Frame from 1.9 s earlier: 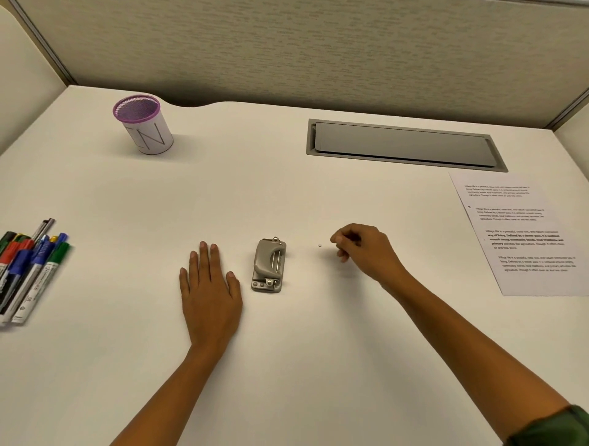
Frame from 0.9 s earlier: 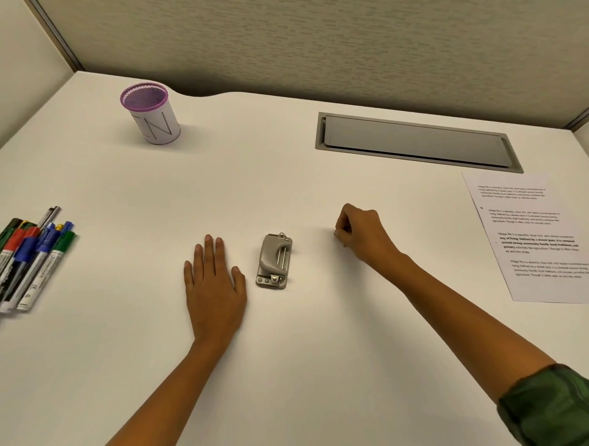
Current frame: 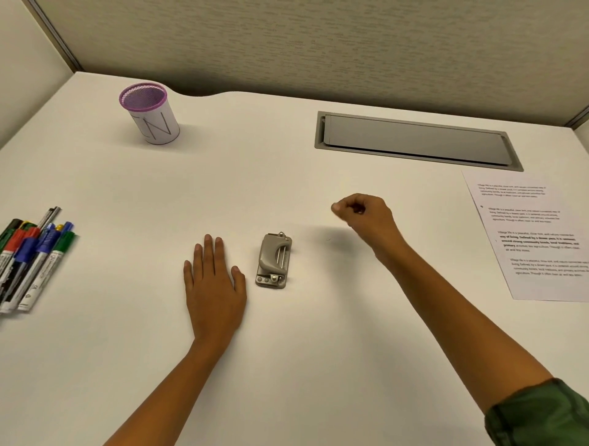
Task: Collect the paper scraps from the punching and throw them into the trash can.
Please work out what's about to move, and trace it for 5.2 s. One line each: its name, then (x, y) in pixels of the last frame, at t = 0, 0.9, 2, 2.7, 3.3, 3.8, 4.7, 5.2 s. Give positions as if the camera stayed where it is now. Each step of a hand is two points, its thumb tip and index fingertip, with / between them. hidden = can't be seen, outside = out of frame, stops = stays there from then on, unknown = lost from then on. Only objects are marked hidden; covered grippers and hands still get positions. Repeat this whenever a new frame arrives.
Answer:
tiny white paper punch scraps: (334, 208) (326, 241) (328, 245) (326, 218) (321, 219) (343, 215) (330, 246) (343, 232)
right hand: (336, 207)/(335, 211) (329, 238)/(334, 244) (341, 241)/(340, 243) (326, 217)/(327, 213) (331, 215)/(332, 217) (348, 213)/(345, 215) (340, 239)/(340, 242) (350, 232)/(349, 230)

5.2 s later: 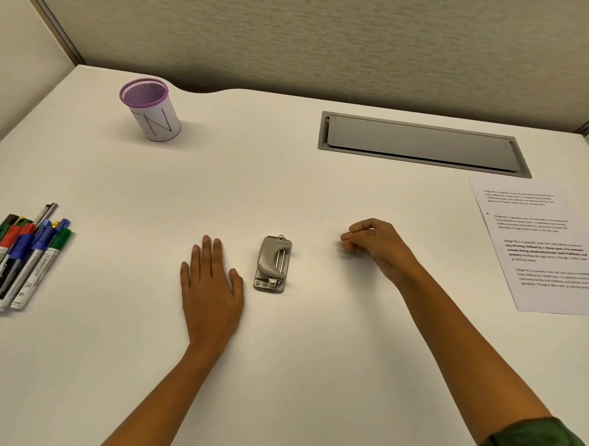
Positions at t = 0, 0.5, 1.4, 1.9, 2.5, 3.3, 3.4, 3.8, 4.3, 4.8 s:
tiny white paper punch scraps: (344, 237) (331, 249) (337, 239) (329, 217) (320, 222) (322, 221) (321, 221) (321, 229) (346, 212) (342, 218)
right hand: (351, 237)/(350, 235) (335, 245)/(337, 245) (343, 238)/(347, 237) (334, 214)/(332, 216) (329, 219)/(332, 221) (326, 217)/(326, 217) (326, 215)/(326, 217) (330, 226)/(334, 223) (348, 211)/(344, 214) (347, 219)/(343, 219)

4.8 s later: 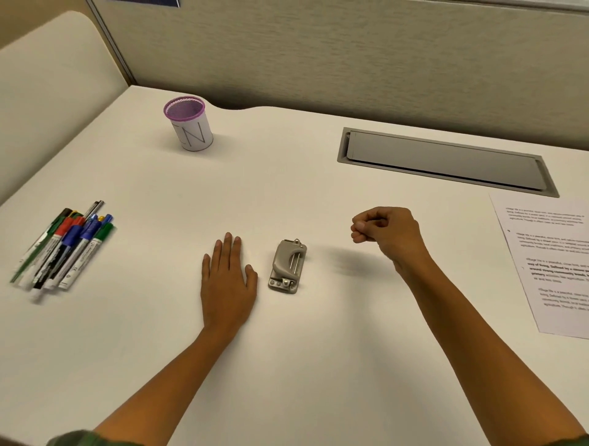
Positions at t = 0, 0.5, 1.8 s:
tiny white paper punch scraps: (355, 224) (313, 221) (174, 89)
left hand: (246, 268)/(235, 241) (247, 268)/(235, 239) (174, 204)/(167, 181)
right hand: (361, 226)/(357, 226) (321, 221)/(313, 221) (180, 82)/(175, 86)

